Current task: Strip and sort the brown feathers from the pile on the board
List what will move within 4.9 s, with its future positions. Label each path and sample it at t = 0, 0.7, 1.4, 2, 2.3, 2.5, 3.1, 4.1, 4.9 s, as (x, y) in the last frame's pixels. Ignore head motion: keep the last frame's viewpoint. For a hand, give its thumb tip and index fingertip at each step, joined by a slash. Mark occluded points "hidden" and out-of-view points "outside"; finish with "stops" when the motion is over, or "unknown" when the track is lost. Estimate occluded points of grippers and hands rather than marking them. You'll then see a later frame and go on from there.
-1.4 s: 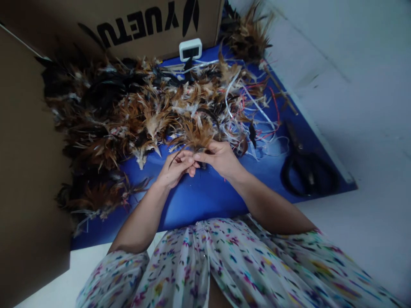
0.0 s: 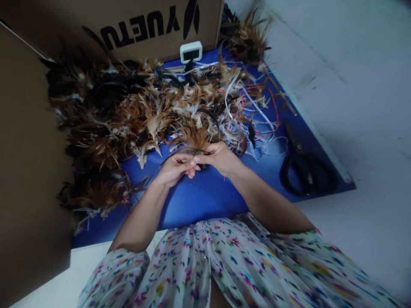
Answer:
bunch of brown feathers: (196, 142) (195, 142) (196, 140) (199, 139) (199, 138) (199, 138) (197, 140) (160, 126) (157, 124)
left hand: (199, 162)/(196, 165) (197, 160)/(193, 160) (197, 158)/(195, 156) (197, 158)/(195, 154) (197, 158)/(194, 154) (197, 159)/(196, 154) (197, 159)/(197, 162) (174, 138)/(174, 145) (172, 137)/(172, 144)
right hand: (192, 161)/(198, 162) (189, 160)/(195, 159) (189, 153)/(199, 157) (192, 150)/(200, 155) (192, 150)/(199, 155) (193, 151)/(201, 156) (191, 155)/(203, 161) (203, 164)/(205, 163) (208, 147)/(204, 146)

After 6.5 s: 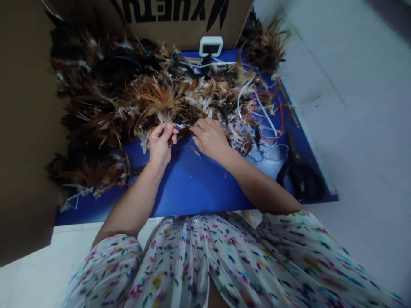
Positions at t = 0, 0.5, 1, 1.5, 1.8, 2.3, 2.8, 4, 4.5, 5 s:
bunch of brown feathers: (161, 103) (163, 104) (166, 107) (170, 107) (170, 108) (171, 107) (171, 107) (188, 115) (203, 123) (189, 118)
left hand: (174, 120)/(174, 126) (175, 120)/(175, 126) (178, 122)/(177, 128) (181, 123)/(179, 130) (182, 124)/(179, 131) (181, 124)/(179, 132) (183, 124)/(180, 132) (194, 135)/(190, 140) (201, 142)/(199, 145) (197, 135)/(192, 141)
right hand: (195, 135)/(190, 133) (202, 120)/(203, 122) (211, 131)/(216, 130) (215, 134)/(218, 127) (218, 130)/(217, 132) (225, 126)/(220, 125) (211, 139)/(207, 138) (212, 130)/(216, 142) (201, 143)/(208, 152) (209, 127)/(205, 140)

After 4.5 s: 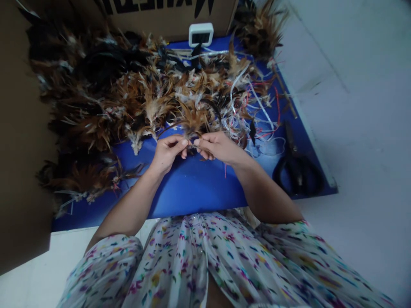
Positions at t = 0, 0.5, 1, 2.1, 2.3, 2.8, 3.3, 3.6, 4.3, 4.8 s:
bunch of brown feathers: (192, 121) (177, 116) (181, 117) (181, 117) (186, 117) (195, 124) (199, 127) (201, 129) (202, 130) (177, 113)
single brown feather: (198, 137) (205, 125) (198, 132) (206, 128) (204, 128) hidden hidden hidden hidden hidden
left hand: (190, 141)/(189, 145) (186, 134)/(182, 140) (188, 134)/(186, 141) (188, 134)/(187, 142) (189, 138)/(187, 142) (191, 139)/(192, 143) (192, 139)/(192, 145) (191, 140)/(190, 144) (191, 141)/(192, 146) (183, 134)/(182, 140)
right hand: (192, 142)/(199, 152) (198, 125)/(196, 139) (186, 141)/(197, 144) (194, 134)/(200, 138) (194, 132)/(203, 138) (192, 131)/(201, 138) (191, 136)/(201, 140) (191, 139)/(201, 141) (189, 139)/(202, 142) (200, 137)/(198, 136)

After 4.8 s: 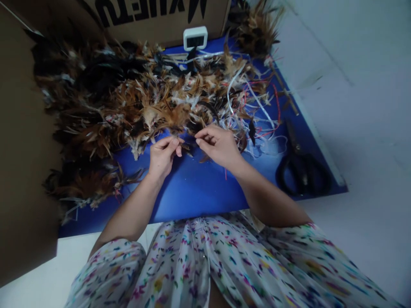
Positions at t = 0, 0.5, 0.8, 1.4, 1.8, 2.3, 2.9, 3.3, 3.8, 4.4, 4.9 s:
bunch of brown feathers: (173, 118) (150, 109) (149, 110) (152, 112) (156, 113) (159, 115) (166, 120) (175, 120) (183, 123) (189, 126) (193, 126)
left hand: (180, 139)/(180, 144) (162, 126)/(163, 133) (162, 126)/(164, 131) (166, 127)/(167, 132) (167, 127)/(168, 133) (172, 129)/(171, 135) (183, 139)/(179, 142) (185, 144)/(182, 143) (188, 147)/(185, 146) (187, 142)/(185, 142) (187, 143)/(187, 143)
right hand: (198, 140)/(195, 139) (188, 151)/(189, 148) (186, 150)/(188, 146) (203, 135)/(199, 137) (194, 151)/(193, 153) (198, 141)/(198, 143) (197, 136)/(199, 132) (191, 137)/(198, 137) (185, 144)/(194, 143) (183, 140)/(194, 142) (183, 137)/(193, 142)

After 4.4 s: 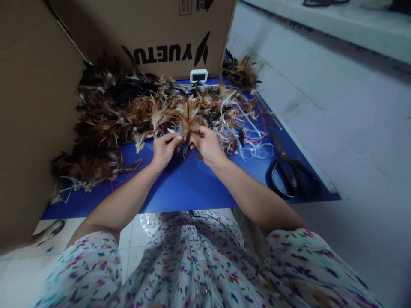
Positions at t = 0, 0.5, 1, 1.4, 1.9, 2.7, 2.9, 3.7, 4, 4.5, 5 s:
bunch of brown feathers: (186, 121) (190, 122) (190, 123) (190, 122) (190, 123) (187, 120) (177, 116) (167, 113) stops
single brown feather: hidden hidden hidden hidden hidden hidden hidden hidden hidden (195, 125) (202, 118)
left hand: (184, 135)/(183, 138) (184, 135)/(184, 138) (183, 136)/(184, 139) (183, 135)/(183, 139) (183, 135)/(184, 138) (183, 135)/(182, 140) (182, 132)/(180, 139) (177, 127)/(175, 133) (176, 126)/(174, 133) (177, 127)/(175, 133) (180, 129)/(176, 136)
right hand: (180, 130)/(190, 136) (181, 129)/(189, 136) (182, 131)/(188, 137) (183, 133)/(189, 137) (183, 132)/(187, 137) (179, 131)/(186, 136) (190, 128)/(192, 128) (208, 137)/(202, 138) (201, 138)/(198, 141) (199, 132)/(200, 129) (195, 126)/(201, 127)

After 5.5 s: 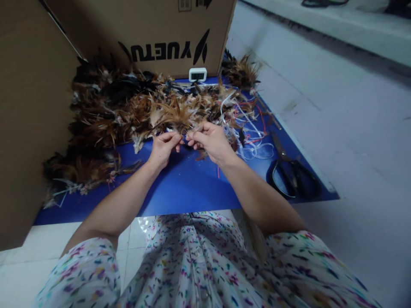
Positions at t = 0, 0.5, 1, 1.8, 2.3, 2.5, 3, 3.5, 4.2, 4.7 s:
bunch of brown feathers: (178, 116) (185, 121) (193, 127) (183, 117) (177, 115) stops
red string: (262, 119) (262, 119) (262, 119) (262, 119) (262, 119) (262, 119) (262, 119) (245, 130) (259, 127) (275, 109)
right hand: (187, 134)/(193, 134) (180, 132)/(191, 136) (182, 133)/(192, 138) (188, 133)/(192, 130) (224, 138)/(222, 139) (232, 159)/(228, 158) (213, 169)/(213, 169) (251, 132)/(253, 137) (276, 114)/(281, 116) (303, 77)/(314, 85)

